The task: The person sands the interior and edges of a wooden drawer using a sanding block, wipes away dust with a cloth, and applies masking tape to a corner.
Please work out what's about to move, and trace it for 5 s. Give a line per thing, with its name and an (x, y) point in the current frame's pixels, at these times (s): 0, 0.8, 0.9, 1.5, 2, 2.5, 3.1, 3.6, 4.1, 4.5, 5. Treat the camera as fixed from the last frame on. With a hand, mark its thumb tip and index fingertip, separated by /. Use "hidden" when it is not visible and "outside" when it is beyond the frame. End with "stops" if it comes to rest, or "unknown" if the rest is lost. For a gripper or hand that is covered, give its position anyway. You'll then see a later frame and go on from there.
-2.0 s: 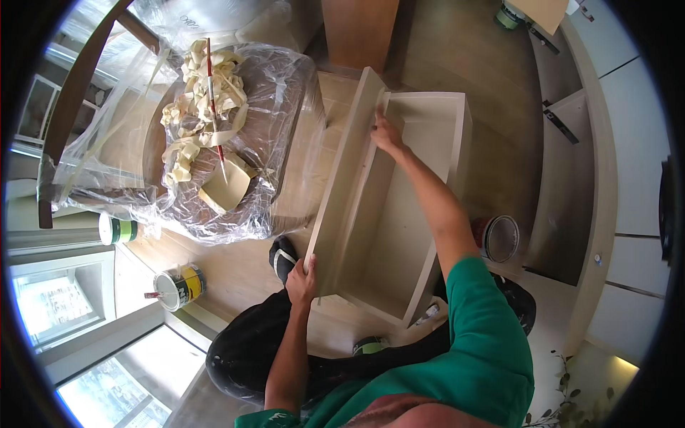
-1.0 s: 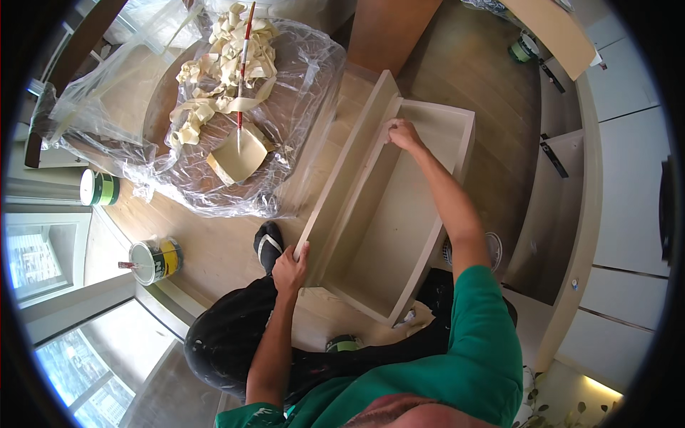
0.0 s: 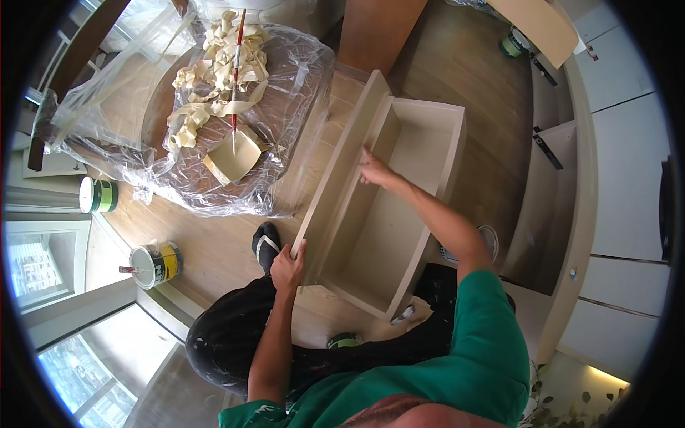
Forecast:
gray folded sandpaper: (405, 315) (405, 315) (405, 315) (405, 315) (405, 315) (405, 315) (405, 315) (435, 318) (483, 322) (541, 321) (389, 309)
left hand: (303, 242)/(293, 251) (305, 236)/(295, 241) (304, 236)/(294, 240) (288, 256)/(276, 240) (228, 252)/(222, 249) (212, 251)/(211, 250) (207, 242)/(199, 239) (221, 242)/(212, 239) (272, 266)/(258, 243) (379, 326)/(389, 297) (371, 305)/(375, 273)
right hand: (361, 165)/(364, 145) (455, 234)/(449, 215) (476, 234)/(471, 216) (411, 311)/(407, 309) (398, 305)/(398, 305) (398, 301)/(401, 300) (408, 325)/(417, 322) (385, 293)/(389, 286) (437, 309)/(441, 305) (536, 306)/(541, 302) (397, 280)/(391, 268)

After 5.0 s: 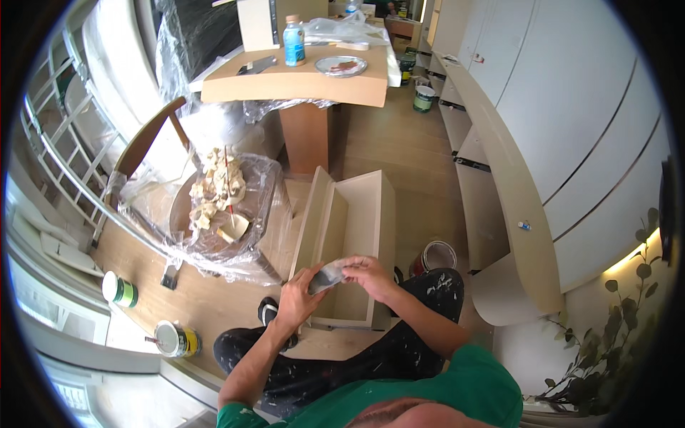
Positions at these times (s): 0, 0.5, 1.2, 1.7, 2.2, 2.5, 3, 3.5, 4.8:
gray folded sandpaper: (330, 275) (334, 290) (332, 282) (332, 283) (341, 293) (342, 282) (337, 277) (339, 290) (329, 297)
left hand: (330, 293)/(321, 265) (334, 301)/(324, 282) (323, 290)/(317, 276) (326, 298)/(318, 269) (340, 308)/(331, 278) (330, 293)/(326, 286) (327, 288)/(334, 299) (332, 298)/(340, 307) (328, 297)/(334, 303)
right hand: (343, 272)/(337, 267) (342, 301)/(336, 291) (346, 277)/(342, 276) (346, 277)/(341, 277) (344, 284)/(340, 285) (349, 267)/(337, 279) (346, 271)/(340, 277) (336, 282)/(332, 268) (330, 293)/(327, 274)

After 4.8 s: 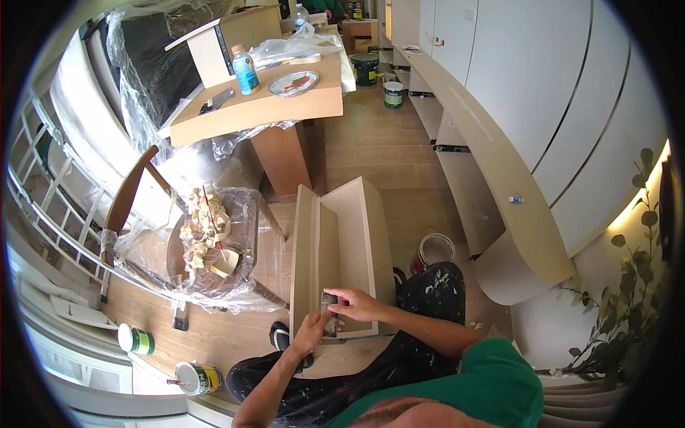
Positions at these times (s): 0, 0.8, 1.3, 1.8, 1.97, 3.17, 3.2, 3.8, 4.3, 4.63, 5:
gray folded sandpaper: (329, 312) (331, 316) (304, 286) (304, 214) (306, 208) (304, 197) (306, 197) stops
left hand: (329, 312)/(337, 317) (331, 316)/(330, 312) (304, 281)/(298, 279) (308, 220)/(305, 208) (307, 211)/(304, 201) (310, 214)/(310, 197) (310, 216)/(310, 198) (310, 217)/(309, 209) (308, 218)/(311, 209) (309, 216)/(312, 208) (312, 209)/(314, 203)
right hand: (329, 308)/(324, 290) (331, 312)/(325, 294) (371, 257)/(366, 241) (355, 257)/(363, 254) stops

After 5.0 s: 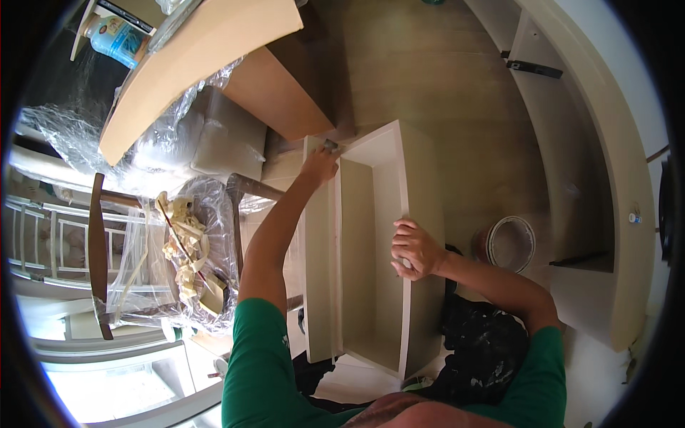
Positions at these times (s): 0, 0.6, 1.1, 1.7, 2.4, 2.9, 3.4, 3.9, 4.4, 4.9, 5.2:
beige wooden drawer: (370, 251) (372, 247) (372, 244) (372, 249) (360, 256) (355, 261) (368, 258) stops
gray folded sandpaper: (330, 148) (330, 145) (334, 141) (330, 215) (336, 196) (314, 298) (321, 325) (330, 319) (329, 322) (332, 328) (336, 332)
left hand: (333, 164)/(337, 153) (331, 157)/(336, 147) (333, 160)/(333, 150) (333, 240)/(335, 221) (330, 221)/(343, 200) (305, 312)/(316, 295) (315, 337)/(325, 319) (323, 328)/(332, 314) (323, 335)/(332, 319) (324, 334)/(335, 319) (329, 337)/(339, 325)
right hand: (394, 265)/(402, 259) (395, 263)/(403, 257) (396, 264)/(402, 257) (388, 261)/(396, 256) (380, 265)/(398, 256) (377, 277)/(388, 251) (404, 259)/(400, 228) (406, 256)/(417, 232) (403, 256)/(418, 237) (406, 250)/(418, 232) (401, 256)/(411, 232)

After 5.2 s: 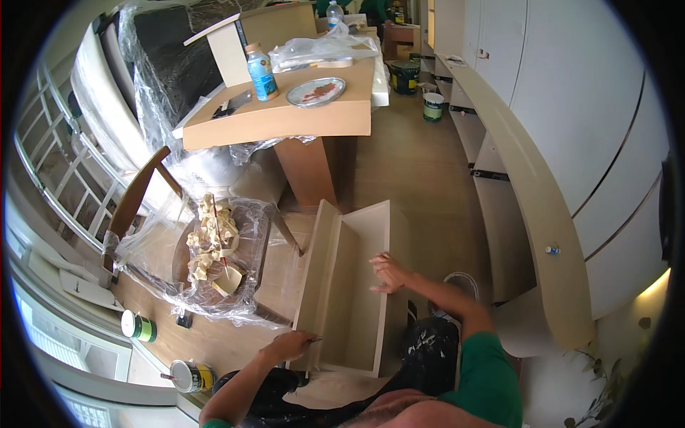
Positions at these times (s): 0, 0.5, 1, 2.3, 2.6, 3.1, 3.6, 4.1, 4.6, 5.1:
gray folded sandpaper: (315, 340) (318, 328) (291, 296) (318, 253) (308, 283) (325, 220) (307, 318) (321, 249) (308, 316) (317, 258)
left hand: (309, 342)/(318, 336) (311, 330)/(314, 329) (283, 297)/(286, 294) (317, 260)/(317, 255) (306, 291)/(313, 282) (325, 228)/(326, 224) (301, 330)/(305, 325) (318, 261)/(321, 253) (305, 332)/(310, 324) (315, 272)/(319, 258)
right hand: (374, 290)/(383, 277) (363, 288)/(374, 277) (354, 287)/(363, 277) (345, 286)/(350, 279) (346, 283)/(352, 278) (349, 286)/(354, 280) (345, 283)/(350, 278) (350, 282)/(356, 278) stops

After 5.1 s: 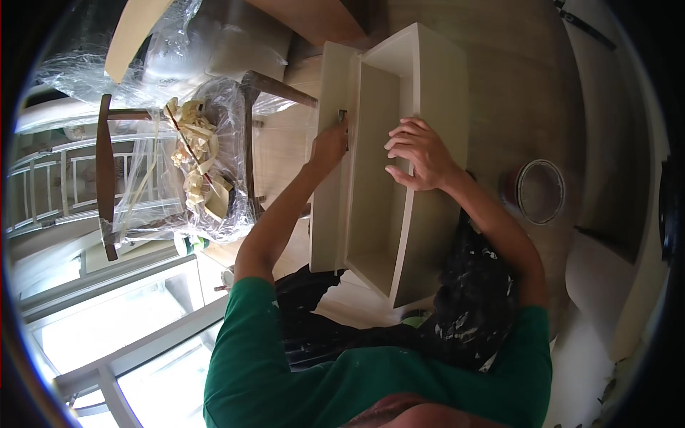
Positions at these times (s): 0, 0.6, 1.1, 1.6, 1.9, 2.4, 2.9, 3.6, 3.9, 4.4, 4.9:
beige wooden drawer: (387, 166) (386, 167) (385, 167) (382, 173) (379, 176) (378, 180) (379, 177) (378, 177) (371, 179) (379, 174) (401, 161)
gray folded sandpaper: (342, 119) (348, 168) (341, 160) (342, 245) (331, 277) (344, 197) (331, 272) (332, 292) (341, 228) (287, 262) (208, 266)
left hand: (342, 139)/(345, 118) (343, 182)/(334, 152) (334, 181)/(330, 153) (336, 258)/(334, 233) (324, 284)/(324, 261) (340, 207)/(332, 192) (331, 275)/(325, 264) (330, 287)/(328, 283) (345, 234)/(341, 230) (285, 263)/(280, 261) (203, 265)/(207, 266)

